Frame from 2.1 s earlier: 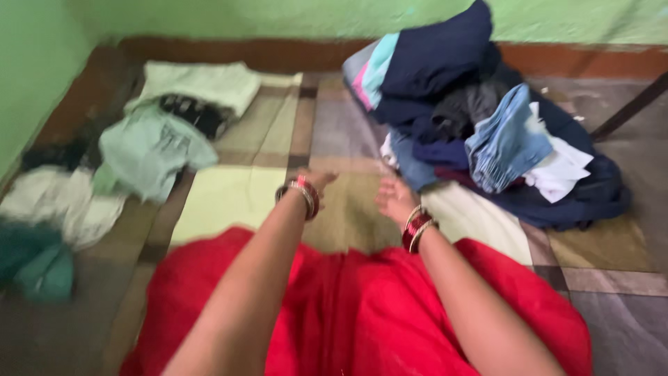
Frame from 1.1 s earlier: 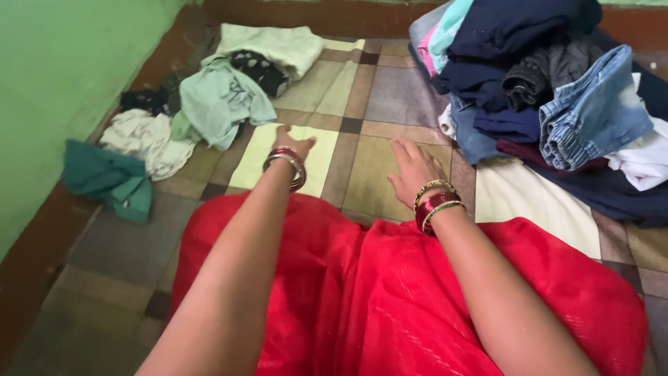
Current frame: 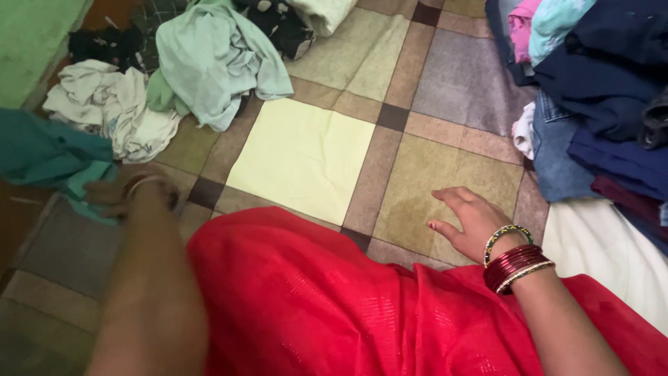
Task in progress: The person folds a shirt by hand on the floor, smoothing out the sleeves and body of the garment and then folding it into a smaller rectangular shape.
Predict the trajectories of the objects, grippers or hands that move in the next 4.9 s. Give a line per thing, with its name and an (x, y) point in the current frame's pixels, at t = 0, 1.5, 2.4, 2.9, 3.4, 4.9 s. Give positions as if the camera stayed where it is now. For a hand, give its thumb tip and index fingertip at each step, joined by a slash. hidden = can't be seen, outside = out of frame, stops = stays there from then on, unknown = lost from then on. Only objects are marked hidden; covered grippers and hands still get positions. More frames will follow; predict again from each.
teal button-up shirt: (52, 159) (546, 137) (613, 177) hidden (464, 134) (509, 106)
left hand: (128, 172)/(94, 182) (417, 162)/(448, 168) (364, 158)/(361, 150) (347, 62)/(351, 30) (341, 178)/(348, 174) (416, 169)/(428, 161)
right hand: (431, 226)/(434, 193) (476, 189)/(493, 140) (604, 184)/(596, 166) outside (422, 272)/(394, 234) (418, 201)/(429, 174)

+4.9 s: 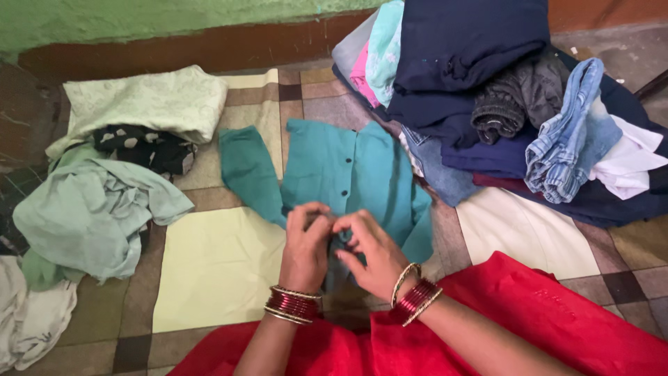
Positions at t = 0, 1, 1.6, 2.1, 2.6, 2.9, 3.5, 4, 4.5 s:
teal button-up shirt: (344, 188) (338, 197) (357, 292) (358, 290) (354, 287) (352, 283) (373, 270) (355, 263) (355, 263)
left hand: (326, 229)/(332, 219) (316, 233)/(333, 218) (330, 261)/(345, 244) (341, 259)/(348, 241) (324, 248)/(329, 241) (328, 238)/(328, 231) (356, 210)/(350, 208) (307, 200)/(312, 201) (334, 230)/(332, 222)
right hand: (340, 256)/(338, 229) (356, 238)/(359, 227) (367, 235)/(366, 243) (362, 247)/(357, 245) (349, 243)/(344, 235) (348, 244)/(342, 233) (369, 211)/(367, 202) (374, 202)/(373, 197) (369, 242)/(357, 206)

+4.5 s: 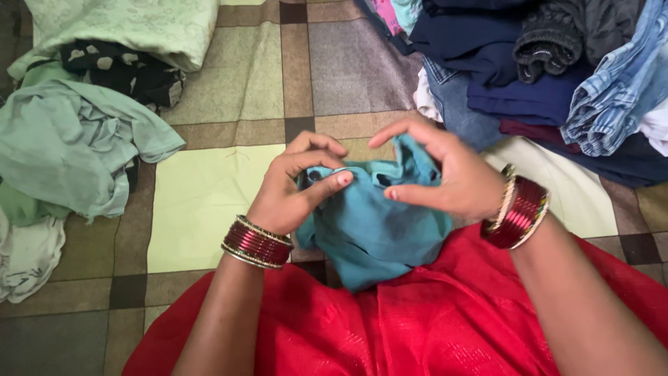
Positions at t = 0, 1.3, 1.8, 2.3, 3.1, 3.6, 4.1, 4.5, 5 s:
teal button-up shirt: (374, 219) (380, 227) (368, 223) (365, 224) (371, 192) (390, 196) (399, 216) (367, 194) (373, 216)
left hand: (350, 179)/(348, 170) (369, 198)/(372, 189) (360, 177)/(355, 177) (359, 174)/(356, 173) (321, 134)/(320, 133) (395, 176)/(362, 153) (290, 162)/(313, 157) (339, 161)/(353, 148) (367, 189)/(374, 176)
right hand: (392, 195)/(379, 152) (396, 190)/(385, 183) (372, 173)/(376, 164) (369, 173)/(369, 159) (395, 138)/(404, 129) (403, 133)/(407, 127) (510, 149)/(483, 128) (410, 151)/(410, 145) (407, 144)/(399, 133)

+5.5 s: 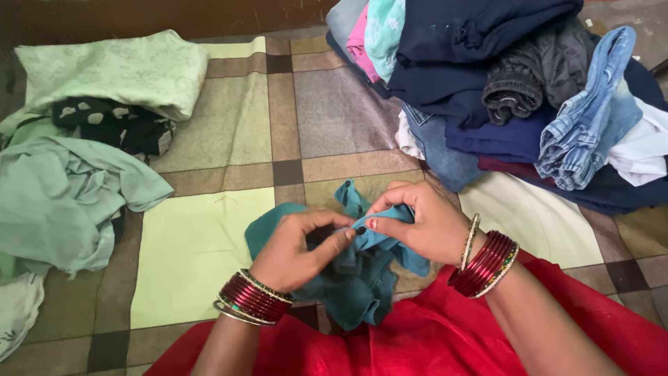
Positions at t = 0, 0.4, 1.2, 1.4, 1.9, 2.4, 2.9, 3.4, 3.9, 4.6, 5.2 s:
teal button-up shirt: (353, 261) (348, 260) (350, 264) (351, 261) (347, 261) (320, 226) (349, 252) (354, 256) (355, 259) (347, 261) (346, 261)
left hand: (346, 237)/(350, 229) (345, 235)/(352, 234) (347, 230)/(350, 229) (349, 226)/(351, 227) (347, 216)/(352, 217) (252, 164)/(250, 167) (348, 218)/(345, 189) (343, 230)/(350, 221) (346, 240)/(350, 222) (342, 236)/(349, 221) (340, 234)/(346, 222)
right hand: (371, 227)/(373, 223) (373, 233)/(363, 226) (362, 231)/(356, 220) (363, 228)/(359, 217) (364, 220)/(362, 211) (386, 184)/(388, 174) (369, 227)/(364, 217) (381, 216)/(372, 221) (370, 223)/(365, 220) (368, 227)/(362, 224) (365, 224)/(360, 220)

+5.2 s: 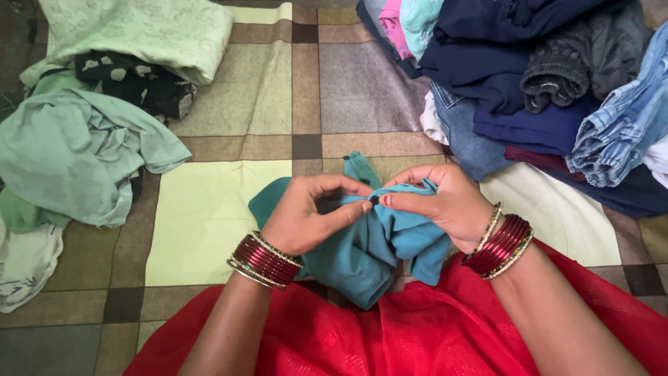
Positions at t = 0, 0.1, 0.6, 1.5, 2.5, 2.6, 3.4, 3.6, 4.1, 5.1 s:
teal button-up shirt: (367, 238) (367, 238) (368, 239) (368, 239) (357, 208) (365, 214) (373, 219) (375, 228) stops
left hand: (364, 210)/(371, 198) (366, 211)/(370, 200) (368, 210)/(365, 199) (364, 206)/(365, 198) (304, 150)/(288, 135) (361, 185)/(346, 157) (360, 195)/(364, 189) (368, 201)/(371, 196) (368, 196)/(370, 189) (375, 213)/(368, 200)
right hand: (390, 202)/(383, 197) (387, 202)/(382, 197) (382, 202)/(382, 196) (381, 209)/(380, 195) (409, 170)/(400, 172) (406, 171)/(399, 173) (399, 186)/(389, 181) (403, 190)/(382, 190) (395, 197)/(386, 200) (390, 203)/(386, 199)

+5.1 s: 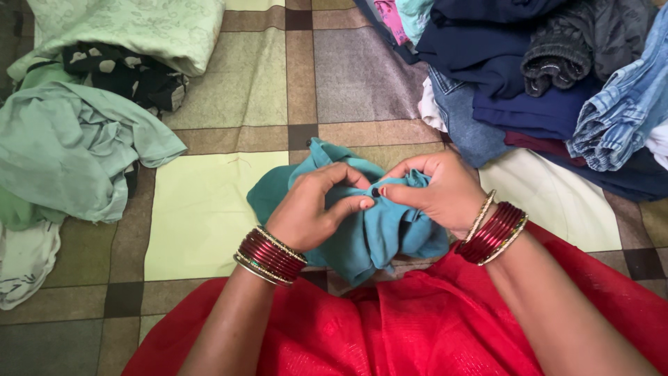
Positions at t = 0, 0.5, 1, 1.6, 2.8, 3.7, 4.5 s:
teal button-up shirt: (367, 219) (366, 220) (364, 219) (365, 219) (400, 176) (406, 181) (410, 171)
left hand: (370, 202)/(362, 189) (363, 199)/(356, 189) (361, 196)/(350, 186) (364, 199)/(357, 188) (62, 136)/(63, 136) (299, 210)/(275, 190) (283, 161)/(266, 146)
right hand: (386, 192)/(382, 188) (373, 192)/(375, 187) (369, 198)/(367, 188) (373, 197)/(372, 189) (661, 74)/outside (426, 138)/(436, 128) (446, 180)/(427, 141)

